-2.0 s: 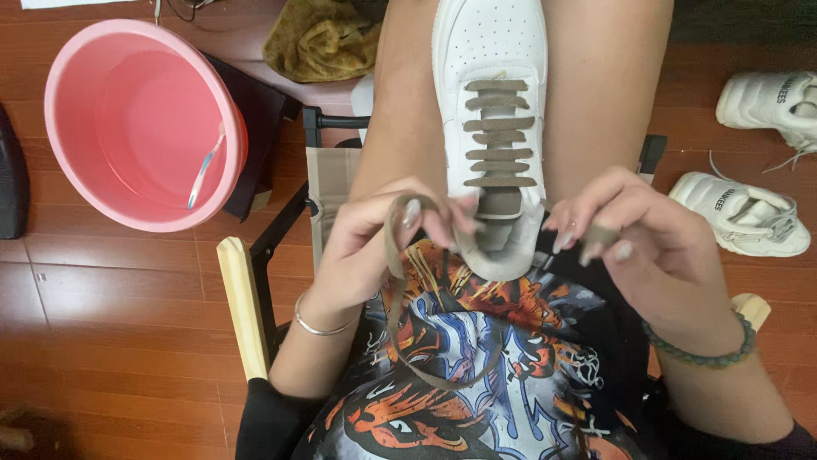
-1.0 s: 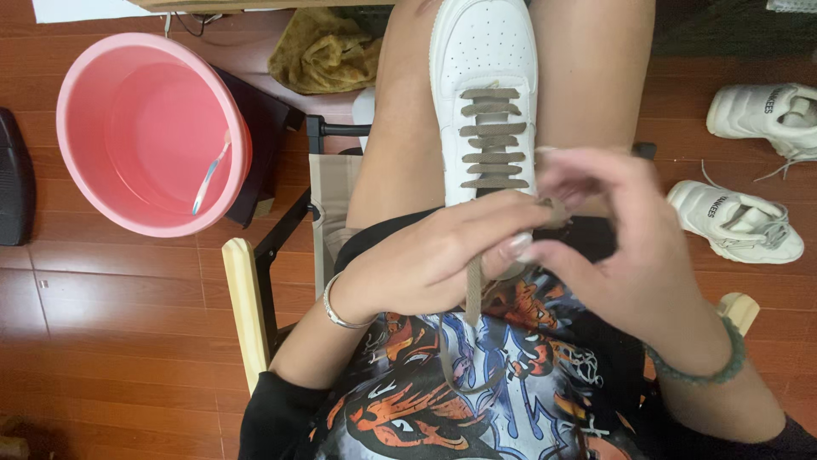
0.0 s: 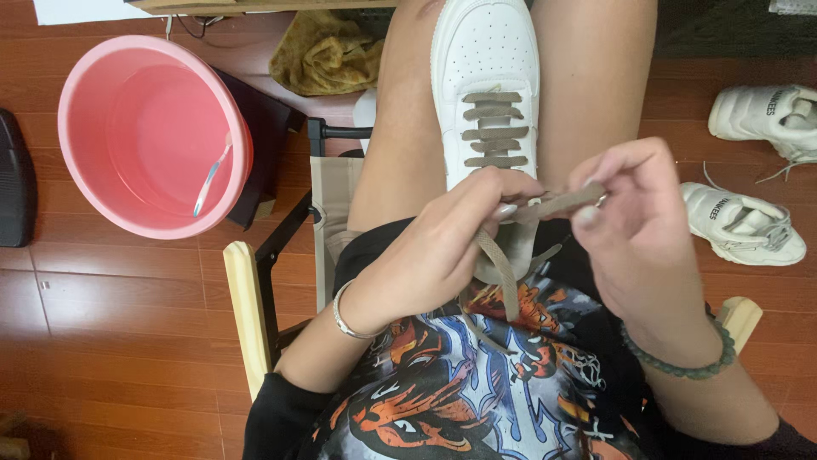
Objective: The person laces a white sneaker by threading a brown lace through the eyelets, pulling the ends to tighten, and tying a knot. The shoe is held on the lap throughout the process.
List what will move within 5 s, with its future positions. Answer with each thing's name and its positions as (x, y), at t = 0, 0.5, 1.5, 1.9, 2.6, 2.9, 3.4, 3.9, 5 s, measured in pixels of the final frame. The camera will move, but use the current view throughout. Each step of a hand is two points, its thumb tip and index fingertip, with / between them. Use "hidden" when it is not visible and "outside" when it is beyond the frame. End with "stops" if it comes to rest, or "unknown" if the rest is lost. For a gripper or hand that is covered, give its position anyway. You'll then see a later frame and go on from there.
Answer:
brown shoelace: (517, 211) (509, 236) (497, 219) (514, 211) (505, 206) (504, 210) (501, 210) (500, 217) (503, 209)
left hand: (473, 222)/(530, 183) (488, 229)/(540, 155) (476, 216)/(501, 216) (506, 268)/(521, 250) (383, 219)/(409, 247) (377, 199)/(401, 229) (343, 182)/(368, 208) (349, 228)/(377, 168) (464, 225)/(478, 236)
right hand: (583, 203)/(601, 187) (522, 234)/(524, 189) (525, 312)/(540, 263) (514, 218)/(518, 183) (678, 172)/(682, 153) (744, 175)/(759, 166) (782, 160)/(793, 158) (577, 220)/(590, 176) (584, 253)/(584, 260)

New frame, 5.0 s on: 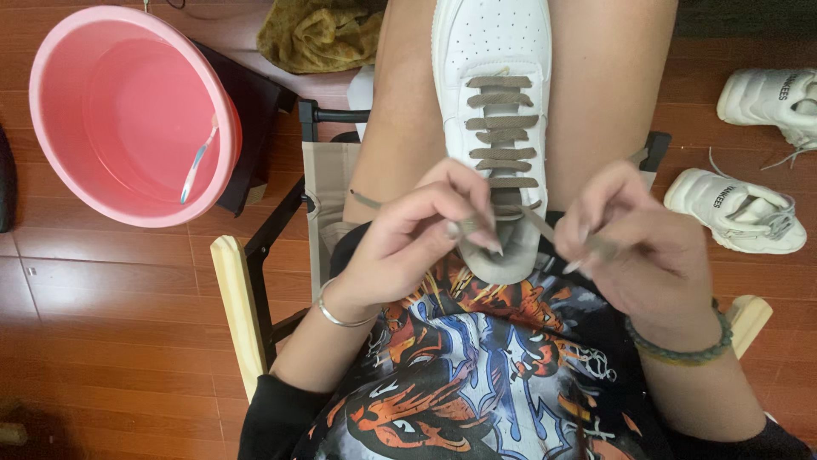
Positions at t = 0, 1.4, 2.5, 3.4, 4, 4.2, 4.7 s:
brown shoelace: (508, 208) (511, 208) (511, 202) (506, 186) (515, 203) stops
left hand: (467, 226)/(481, 238) (490, 187)/(487, 195) (476, 215)/(465, 219) (438, 217)/(408, 171) (475, 234)/(475, 156) (466, 230)/(463, 148) (473, 213)/(485, 136)
right hand: (593, 255)/(593, 262) (529, 241)/(539, 231) (566, 198)/(558, 171) (648, 210)/(672, 172) (530, 242)/(507, 218) (543, 249)/(520, 219) (521, 248)/(497, 182)

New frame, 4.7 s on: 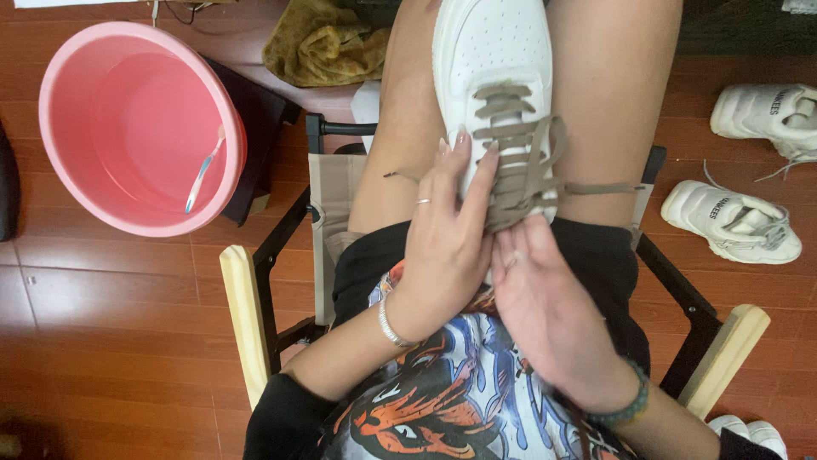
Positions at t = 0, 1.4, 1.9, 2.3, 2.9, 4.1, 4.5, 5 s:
white sneaker with brown laces: (500, 130) (506, 144) (508, 152) (504, 144) (495, 154) outside outside outside
left hand: (476, 222)/(489, 148) (492, 83)/(519, 27) (488, 121)/(532, 56) (487, 95)/(526, 37) (462, 114)/(507, 62) (488, 97)/(464, 36) (482, 101)/(448, 71) (593, 135)/(584, 63)
right hand: (524, 255)/(500, 192) (574, 178)/(502, 147) (588, 210)/(505, 178) (580, 186)/(514, 140) (572, 210)/(503, 174) outside outside outside

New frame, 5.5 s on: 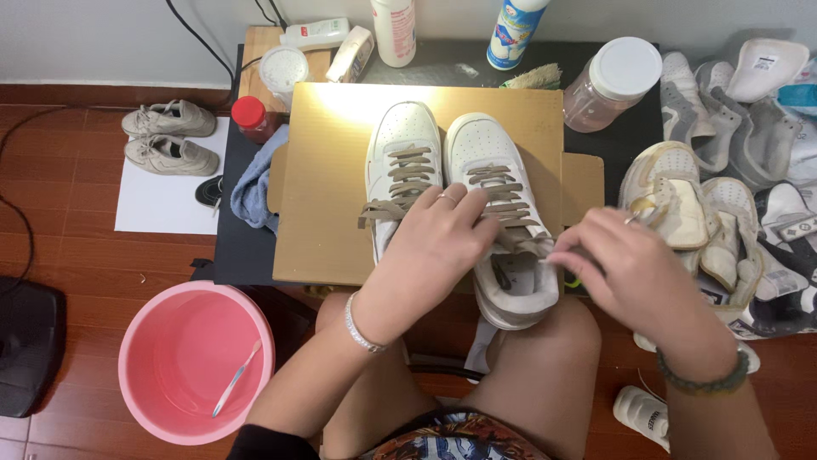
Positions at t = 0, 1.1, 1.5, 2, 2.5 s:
white sneaker with brown laces: (499, 217) (499, 217) (497, 215) (498, 195) (491, 186)
brown shoelace: (511, 233) (503, 240) (494, 202) stops
left hand: (474, 241)/(476, 235) (468, 281)/(474, 269) (446, 309)/(418, 271) (435, 302)/(413, 276) (393, 327)/(392, 271)
right hand: (556, 261)/(571, 248) (568, 272)/(576, 259) (500, 336)/(526, 275) (487, 309)/(519, 270) (716, 258)/(669, 212)

